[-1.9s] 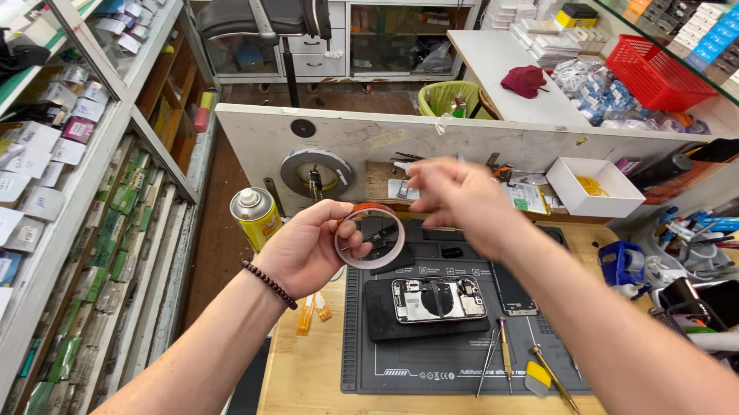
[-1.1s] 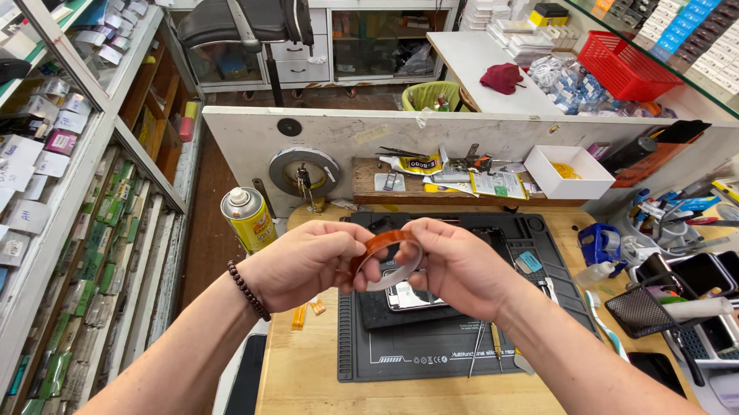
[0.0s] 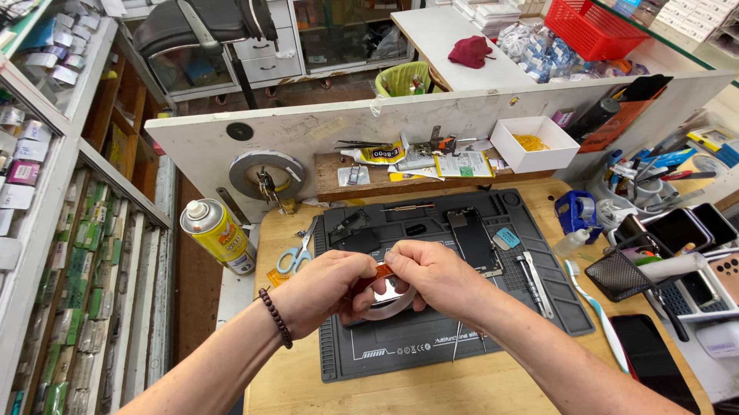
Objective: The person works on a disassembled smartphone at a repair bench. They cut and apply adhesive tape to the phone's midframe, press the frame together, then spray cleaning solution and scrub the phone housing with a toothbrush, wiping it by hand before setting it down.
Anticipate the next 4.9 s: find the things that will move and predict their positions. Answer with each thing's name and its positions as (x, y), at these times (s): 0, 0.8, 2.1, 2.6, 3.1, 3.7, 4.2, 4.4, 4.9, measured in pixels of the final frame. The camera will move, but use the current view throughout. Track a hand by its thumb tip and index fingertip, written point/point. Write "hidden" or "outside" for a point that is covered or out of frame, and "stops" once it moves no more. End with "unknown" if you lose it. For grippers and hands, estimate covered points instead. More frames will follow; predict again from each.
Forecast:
roll of amber tape: (386, 292) (396, 298) (383, 286) (380, 282) (379, 254) (380, 266) (355, 271) (368, 265) (416, 258)
left hand: (371, 271)/(375, 291) (380, 282)/(383, 296) (371, 269)/(370, 283) (371, 265)/(372, 280) (387, 271)/(397, 259) (389, 282)/(394, 274) (364, 276)/(364, 271) (366, 257)/(371, 258) (385, 235)/(384, 241)
right hand: (389, 257)/(392, 282) (404, 260)/(403, 286) (390, 247)/(387, 273) (392, 243)/(387, 267) (395, 249)/(391, 240) (408, 253)/(406, 231) (424, 283)/(429, 214) (418, 247)/(420, 224) (411, 286)/(409, 269)

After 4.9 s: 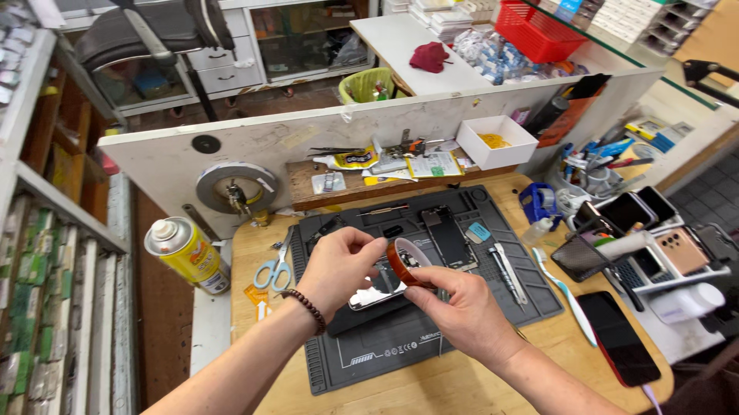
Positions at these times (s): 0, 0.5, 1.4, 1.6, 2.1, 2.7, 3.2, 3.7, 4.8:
roll of amber tape: (410, 265) (441, 285) (454, 317) (457, 322) (486, 362) (539, 302) (511, 309) (497, 312) (455, 353)
left hand: (378, 246)/(376, 252) (412, 262)/(410, 264) (421, 257)/(414, 261) (417, 255)/(412, 259) (395, 247)/(394, 251) (467, 275)/(484, 303) (464, 292)/(475, 311) (454, 298)/(461, 308) (418, 261)/(415, 261)
right hand: (409, 292)/(405, 276) (434, 310)/(429, 296) (460, 294)/(450, 288) (459, 302)/(451, 291) (471, 333)/(464, 319) (583, 282)/(564, 257) (545, 294)/(523, 265) (523, 298)/(502, 275) (447, 314)/(446, 325)

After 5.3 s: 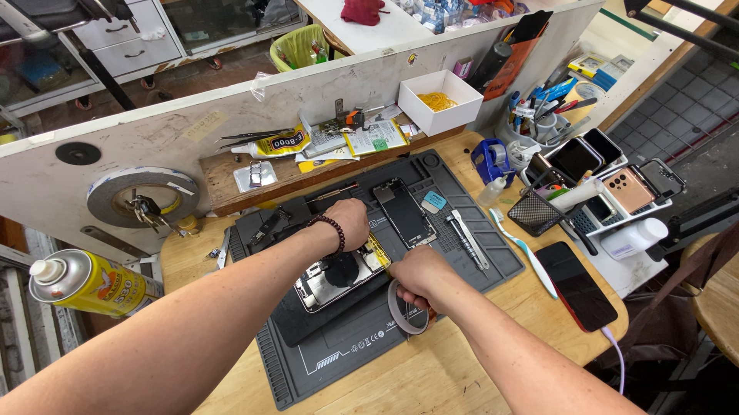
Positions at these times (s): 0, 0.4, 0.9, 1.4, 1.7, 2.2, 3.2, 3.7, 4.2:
roll of amber tape: (410, 305) (411, 306) (409, 307) (408, 308) (406, 308) (404, 303) (392, 296) (374, 296) (371, 295)
small dark razor blade: (339, 212) (339, 212) (339, 212) (339, 212) (339, 212) (339, 212) (339, 212) (339, 212) (317, 199)
left hand: (364, 227)/(358, 226) (366, 223)/(356, 224) (364, 229)/(354, 221) (363, 233)/(374, 233) (363, 241)/(372, 221) (384, 269)/(399, 283) (379, 268)/(385, 267) (359, 267)/(367, 268) (353, 262)/(362, 265)
right hand: (394, 270)/(398, 287) (392, 270)/(398, 286) (390, 269)/(396, 287) (391, 269)/(397, 288) (391, 269)/(396, 290) (399, 260)/(395, 272) (381, 224)/(380, 216) (323, 221)/(315, 206) (326, 197)/(324, 194)

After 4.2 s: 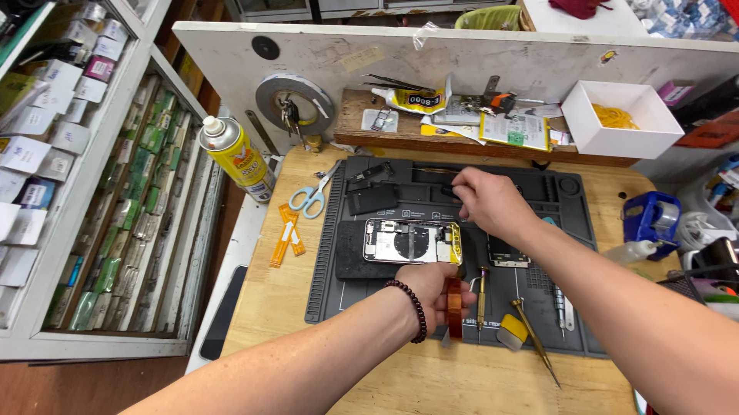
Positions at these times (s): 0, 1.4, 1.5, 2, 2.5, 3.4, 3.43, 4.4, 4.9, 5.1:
roll of amber tape: (454, 309) (454, 313) (453, 313) (453, 311) (455, 311) (457, 317) (458, 321) (367, 249) (319, 122) (323, 122)
small dark razor blade: (451, 191) (469, 264) (468, 266) (468, 273) (468, 274) (481, 267) (488, 265) (542, 285) stops
left hand: (452, 267)/(459, 275) (457, 269)/(460, 279) (456, 270)/(460, 278) (453, 268)/(458, 277) (453, 271)/(458, 278) (453, 276)/(459, 285) (455, 279)/(461, 288) (376, 200)/(385, 197) (309, 101)/(303, 109) (310, 109)/(303, 113)
right hand: (457, 191)/(457, 188) (473, 270)/(472, 261) (473, 271)/(473, 263) (476, 278)/(471, 268) (477, 278)/(473, 268) (491, 279)/(488, 262) (496, 279)/(494, 262) (400, 230)/(396, 213) (483, 266)/(481, 263) (502, 279)/(499, 278)

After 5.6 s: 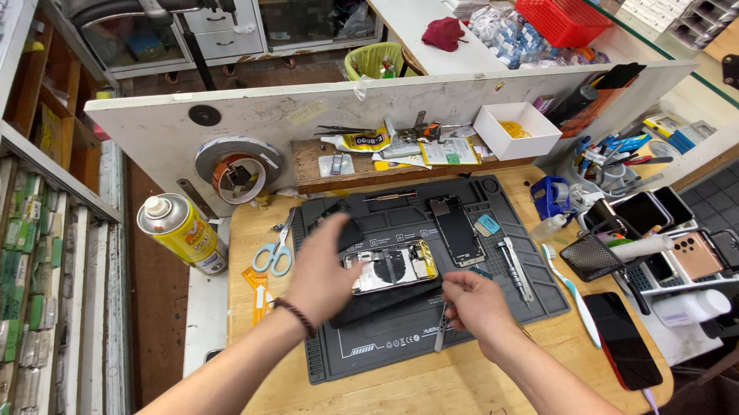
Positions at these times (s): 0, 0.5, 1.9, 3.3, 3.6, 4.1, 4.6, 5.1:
open smartphone housing: (390, 267) (413, 256) (408, 299) (408, 297) (412, 313) (415, 304) (409, 300) (413, 293)
left hand: (363, 263)/(340, 217) (400, 289)/(386, 225) (384, 234)/(390, 241) (372, 220)/(392, 236) (388, 245)/(389, 251) (382, 238)/(398, 239) (385, 236)/(395, 229) (385, 241)/(401, 227)
right hand: (447, 286)/(441, 279) (463, 253)/(441, 259) (422, 240)/(404, 249) (431, 237)/(414, 245) (421, 250)/(406, 261) (430, 241)/(414, 250) (430, 237)/(412, 244) (435, 232)/(416, 241)

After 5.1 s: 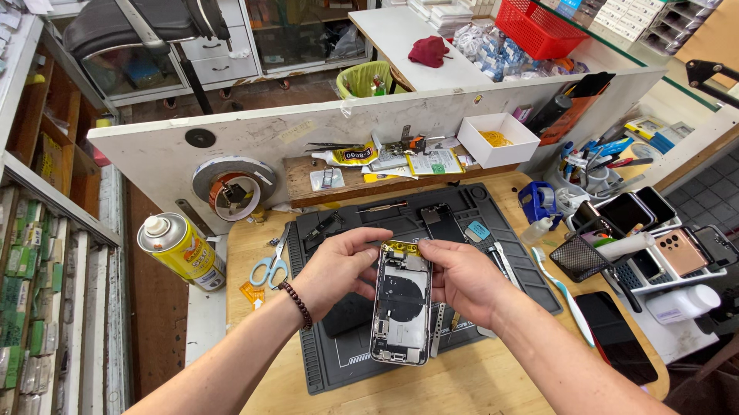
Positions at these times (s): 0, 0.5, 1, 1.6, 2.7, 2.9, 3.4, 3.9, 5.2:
open smartphone housing: (402, 302) (404, 298) (404, 284) (395, 255) (392, 260) (398, 260) (398, 260) (391, 271) (372, 294)
black phone display panel: (442, 224) (442, 224) (442, 224) (442, 224) (442, 224) (442, 224) (442, 224) (442, 224) (414, 216)
left hand: (377, 253)/(392, 239) (378, 256)/(389, 236) (379, 242)/(388, 219) (419, 284)/(399, 260) (415, 280)/(391, 260) (378, 250)/(384, 253) (369, 247)/(377, 247) (364, 259)/(370, 257) (375, 238)/(386, 247)
right hand: (424, 243)/(407, 252) (424, 238)/(407, 247) (431, 228)/(411, 235) (428, 227)/(421, 206) (417, 247)/(422, 211) (426, 242)/(427, 218) (421, 251)/(413, 238) (413, 263)/(405, 250) (420, 256)/(453, 203)

